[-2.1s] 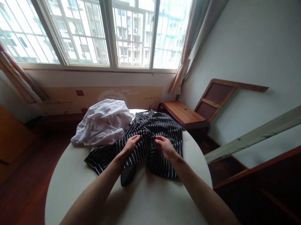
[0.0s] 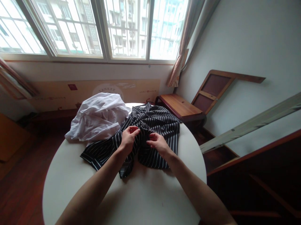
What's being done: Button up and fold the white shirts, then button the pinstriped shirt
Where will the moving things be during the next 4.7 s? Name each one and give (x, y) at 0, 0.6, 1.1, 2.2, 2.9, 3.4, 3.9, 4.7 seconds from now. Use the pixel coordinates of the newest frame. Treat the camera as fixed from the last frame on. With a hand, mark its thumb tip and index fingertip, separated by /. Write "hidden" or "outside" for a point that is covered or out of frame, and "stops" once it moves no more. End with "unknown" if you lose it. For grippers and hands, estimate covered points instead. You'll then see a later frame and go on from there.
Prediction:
left hand: (141, 129)/(137, 128) (144, 132)/(141, 131) (143, 132)/(140, 132) (145, 133)/(143, 132) (146, 134)/(143, 133) (145, 133)/(142, 134) (146, 134)/(141, 134) (141, 139)/(141, 136)
right hand: (146, 141)/(149, 137) (150, 133)/(153, 129) (150, 133)/(153, 130) (149, 134)/(151, 131) (147, 135)/(150, 132) (147, 138)/(145, 139) (147, 140)/(145, 142) (151, 141)/(153, 138)

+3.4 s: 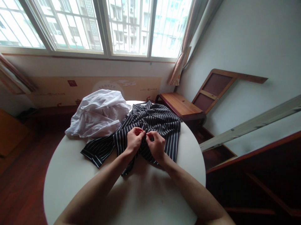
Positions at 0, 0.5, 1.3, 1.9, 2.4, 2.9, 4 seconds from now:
black pinstriped shirt: (147, 131) (147, 130) (147, 131) (149, 132) (148, 149) (145, 146) (138, 146)
left hand: (146, 131)/(143, 131) (147, 132)/(142, 132) (142, 137)/(142, 134) (112, 148)/(116, 149) (124, 137)/(120, 133) (106, 105)/(103, 106) (122, 108)/(119, 106)
right hand: (148, 136)/(146, 136) (148, 138)/(146, 140) (151, 139)/(154, 136) (176, 154)/(176, 156) (154, 150)/(151, 138) (137, 164)/(134, 145) (148, 113)/(149, 112)

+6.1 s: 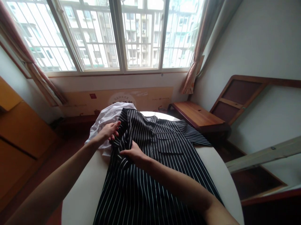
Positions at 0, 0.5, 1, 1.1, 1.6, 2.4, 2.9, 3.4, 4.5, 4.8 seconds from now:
left hand: (121, 123)/(119, 129) (128, 117)/(135, 119) (129, 109)/(126, 110) (128, 110)/(127, 109) (131, 125)/(132, 117) (158, 143)/(157, 128) (167, 163)/(169, 147) (166, 147)/(160, 139) (163, 145)/(163, 139) (164, 155)/(168, 146)
right hand: (120, 153)/(121, 142) (128, 155)/(127, 146) (138, 147)/(139, 146) (140, 150)/(140, 141) (129, 161)/(130, 141) (201, 138)/(202, 138) (203, 124)/(200, 124) (187, 152)/(178, 140) (178, 123)/(175, 121) (173, 123)/(174, 117)

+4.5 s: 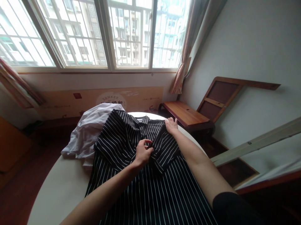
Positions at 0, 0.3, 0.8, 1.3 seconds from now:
left hand: (152, 148)/(152, 142) (154, 160)/(157, 149) (145, 154)/(146, 147) (116, 118)/(112, 119)
right hand: (168, 124)/(165, 122) (163, 124)/(164, 118) (160, 128)/(162, 124) (88, 203)/(73, 199)

